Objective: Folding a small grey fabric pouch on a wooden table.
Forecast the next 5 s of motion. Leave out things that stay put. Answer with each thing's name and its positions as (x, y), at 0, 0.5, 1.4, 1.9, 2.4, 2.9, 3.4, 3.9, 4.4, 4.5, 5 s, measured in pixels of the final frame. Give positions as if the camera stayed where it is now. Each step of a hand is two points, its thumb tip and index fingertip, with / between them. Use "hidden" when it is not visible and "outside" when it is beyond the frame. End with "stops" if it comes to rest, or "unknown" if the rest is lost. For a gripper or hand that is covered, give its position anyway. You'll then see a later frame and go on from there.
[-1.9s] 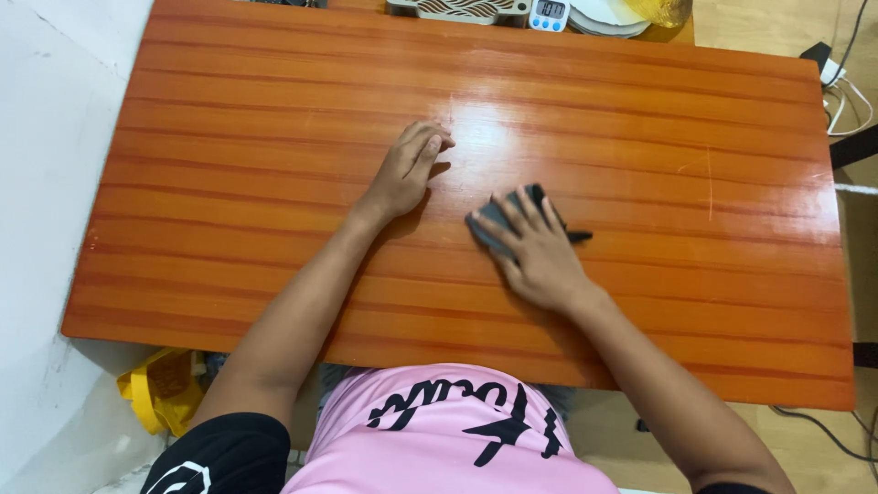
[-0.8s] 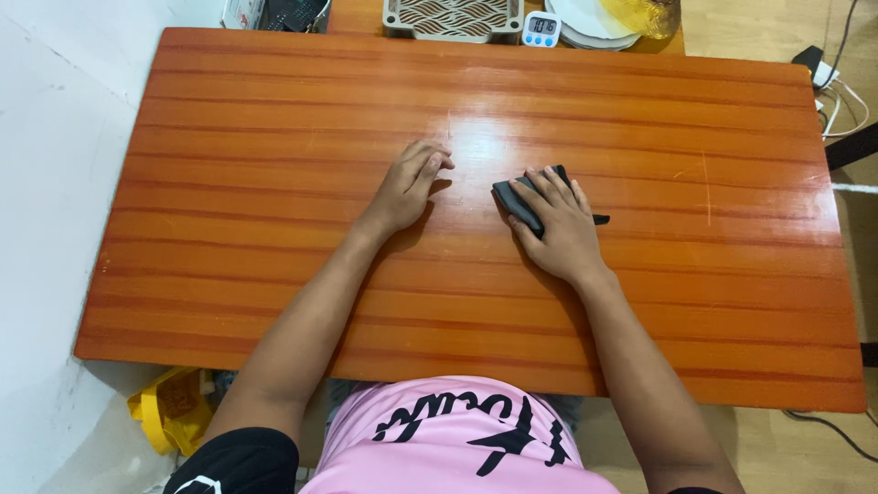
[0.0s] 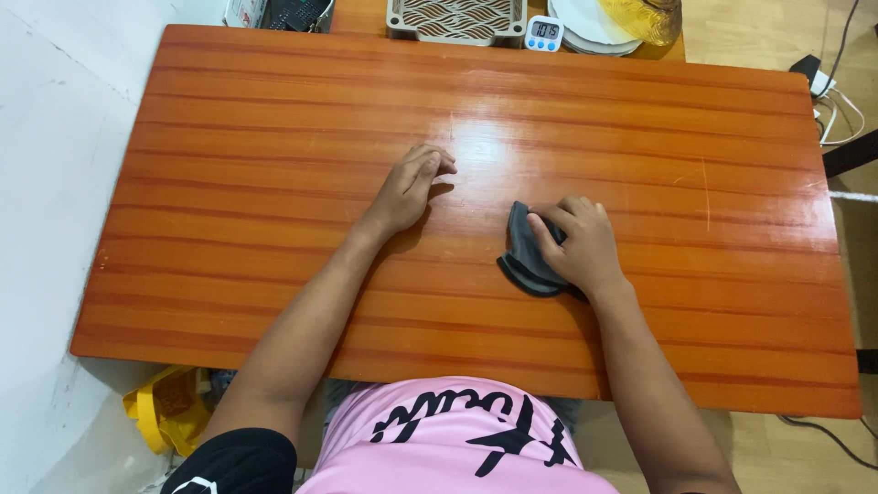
grey folded cloth with black trim: (535, 252) (514, 349) (574, 234) (583, 340) (591, 258) (601, 232) (624, 342) (618, 280) (539, 221) (519, 226) (464, 258)
left hand: (436, 155)/(455, 168) (438, 155)/(455, 170) (439, 158)/(455, 175) (439, 158)/(453, 175) (441, 161)/(453, 176) (444, 163)/(454, 177) (445, 163)/(454, 177) (444, 164)/(453, 178) (450, 173)/(451, 178) (453, 173)/(450, 180) (470, 177)/(450, 193)
right hand: (529, 224)/(535, 213) (504, 333)/(519, 329) (590, 199)/(595, 200) (597, 308)/(602, 305) (609, 223)/(617, 224) (624, 197)/(627, 200) (646, 305)/(649, 305) (642, 245)/(645, 246) (556, 184)/(556, 183) (535, 189)/(535, 188) (467, 224)/(464, 211)

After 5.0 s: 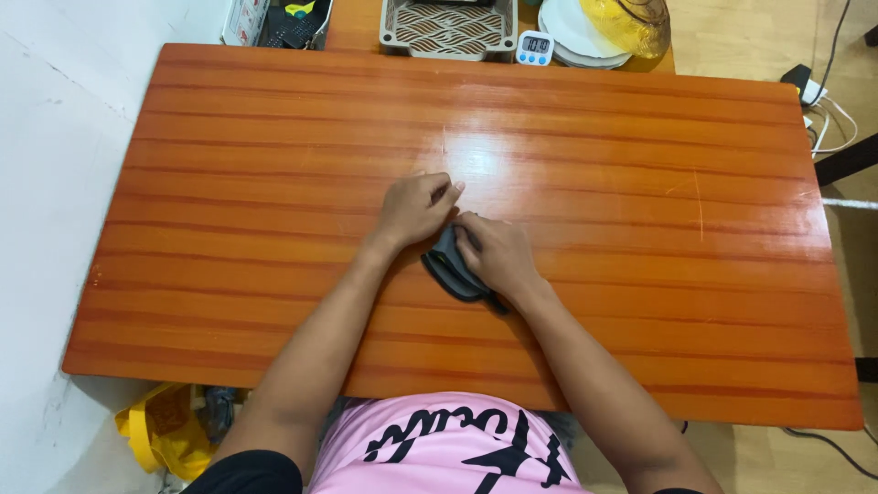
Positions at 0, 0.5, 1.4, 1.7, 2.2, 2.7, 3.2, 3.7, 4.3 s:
grey folded cloth with black trim: (457, 265) (464, 234) (468, 248) (472, 238) (471, 243) (461, 241) (453, 245) (464, 227) (461, 235)
left hand: (462, 184)/(443, 201) (452, 220)/(458, 212) (458, 217)/(457, 214) (459, 222)/(441, 224) (453, 211)/(442, 210) (444, 210)/(431, 212) (441, 211)/(429, 208) (455, 203)/(453, 192) (455, 205)/(451, 204)
right hand: (460, 231)/(457, 219) (482, 216)/(499, 180) (487, 211)/(481, 224) (492, 202)/(486, 212) (490, 211)/(487, 205) (489, 209)/(496, 211) (475, 227)/(493, 234) (486, 215)/(511, 231) (498, 224)/(491, 233)

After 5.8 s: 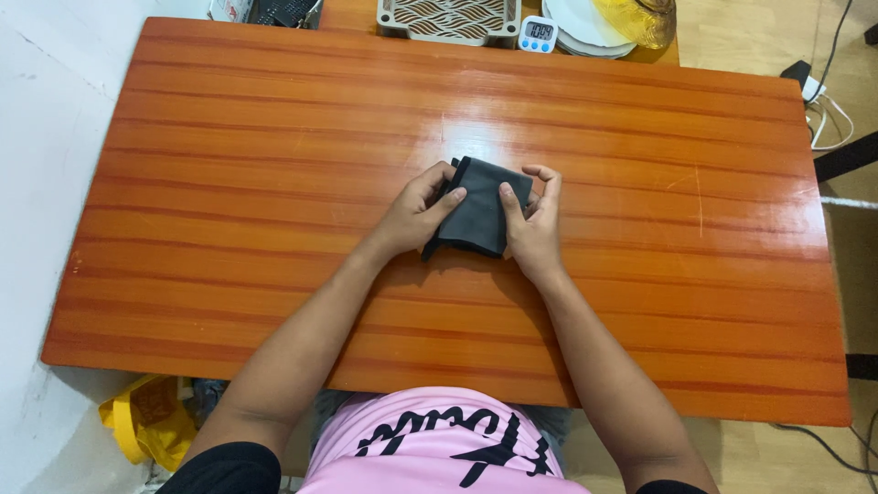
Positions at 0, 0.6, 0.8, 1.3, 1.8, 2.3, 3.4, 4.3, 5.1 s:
grey folded cloth with black trim: (481, 207) (482, 206) (479, 207) (487, 200) (423, 227) (417, 230) (360, 331) (375, 247) (381, 214)
left hand: (463, 191)/(463, 191) (465, 188)/(467, 192) (463, 187)/(462, 180) (467, 201)/(460, 153) (399, 155)/(387, 144) (482, 234)/(473, 186) (401, 343)/(401, 294) (414, 252)/(417, 209) (421, 211)/(423, 171)
right hand: (505, 185)/(523, 170) (513, 185)/(524, 169) (514, 185)/(526, 180) (531, 179)/(543, 191) (521, 186)/(528, 187) (512, 187)/(522, 189) (511, 191)/(519, 192) (510, 190)/(517, 193) (506, 194)/(513, 197)

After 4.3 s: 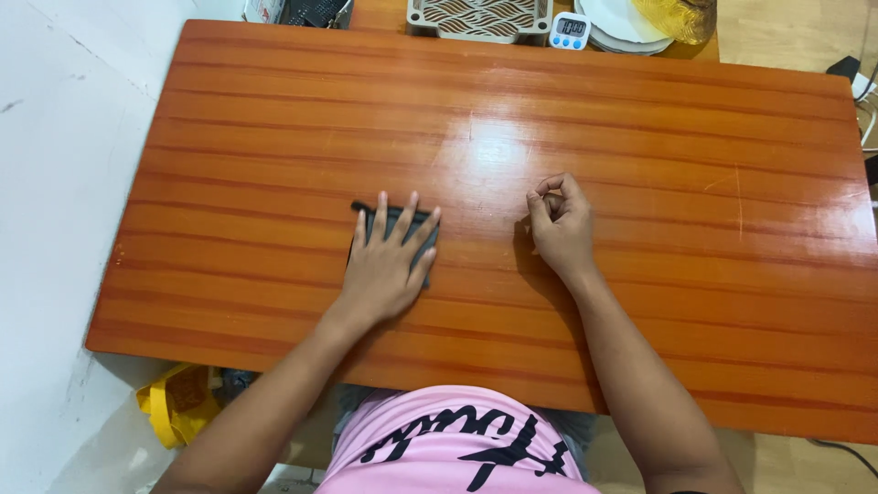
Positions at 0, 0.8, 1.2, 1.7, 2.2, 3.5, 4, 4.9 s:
grey folded cloth with black trim: (395, 247) (402, 214) (385, 279) (349, 337) (334, 341) (326, 236) (285, 321) (350, 175)
left hand: (434, 253)/(437, 210) (441, 212)/(444, 172) (427, 282)/(428, 233) (385, 330)/(369, 287) (375, 334)/(348, 316) (359, 219)/(336, 215) (320, 304)/(299, 293) (384, 159)/(363, 150)

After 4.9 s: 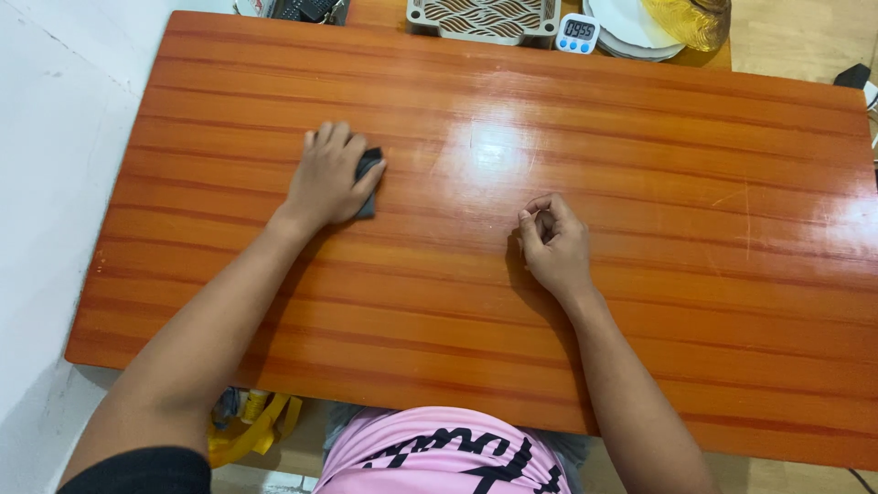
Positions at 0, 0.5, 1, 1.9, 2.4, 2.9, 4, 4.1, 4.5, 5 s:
grey folded cloth with black trim: (346, 181) (390, 207) (403, 319) (444, 279) (504, 202) (508, 212) (494, 274) (494, 306) (538, 379) (550, 269)
left hand: (381, 165)/(359, 155) (436, 196)/(418, 178) (453, 315)/(429, 300) (490, 266)/(473, 248) (552, 189)/(533, 179) (512, 191)/(499, 164) (443, 132)/(443, 141) (441, 133)/(442, 143) (443, 132)/(444, 143) (448, 135)/(447, 146)
right hand: (524, 212)/(527, 216) (523, 213)/(526, 217) (521, 214)/(525, 217) (528, 213)/(532, 218) (549, 200)/(559, 197) (547, 214)/(554, 207) (471, 248)/(490, 235) (470, 280)/(490, 271) (524, 349)/(541, 353) (539, 237)/(550, 242)

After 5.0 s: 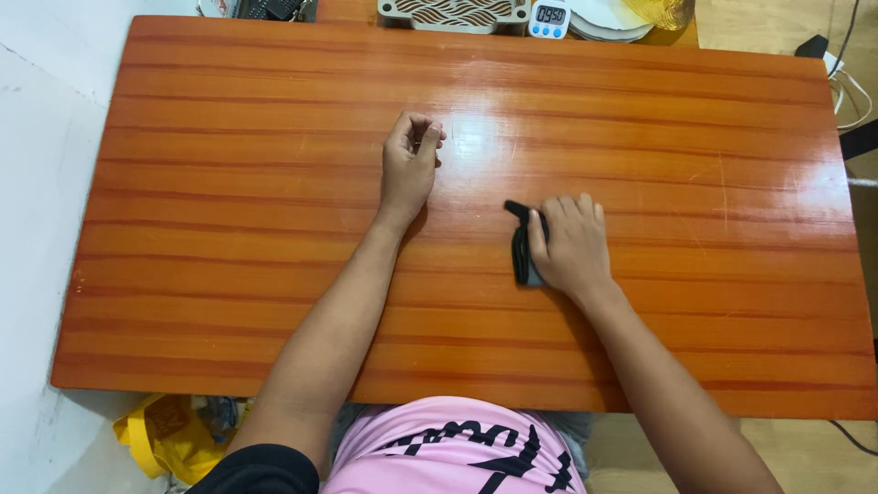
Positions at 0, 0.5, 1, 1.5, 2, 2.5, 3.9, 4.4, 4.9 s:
grey folded cloth with black trim: (546, 247) (538, 225) (540, 276) (555, 351) (589, 352) (572, 248) (612, 358) (605, 344) (578, 220)
right hand: (533, 217)/(544, 221) (524, 195)/(537, 199) (526, 258)/(542, 265) (540, 330)/(558, 340) (577, 327)/(595, 341) (557, 221)/(574, 232) (602, 338)/(620, 354) (600, 316)/(613, 328) (567, 185)/(580, 194)

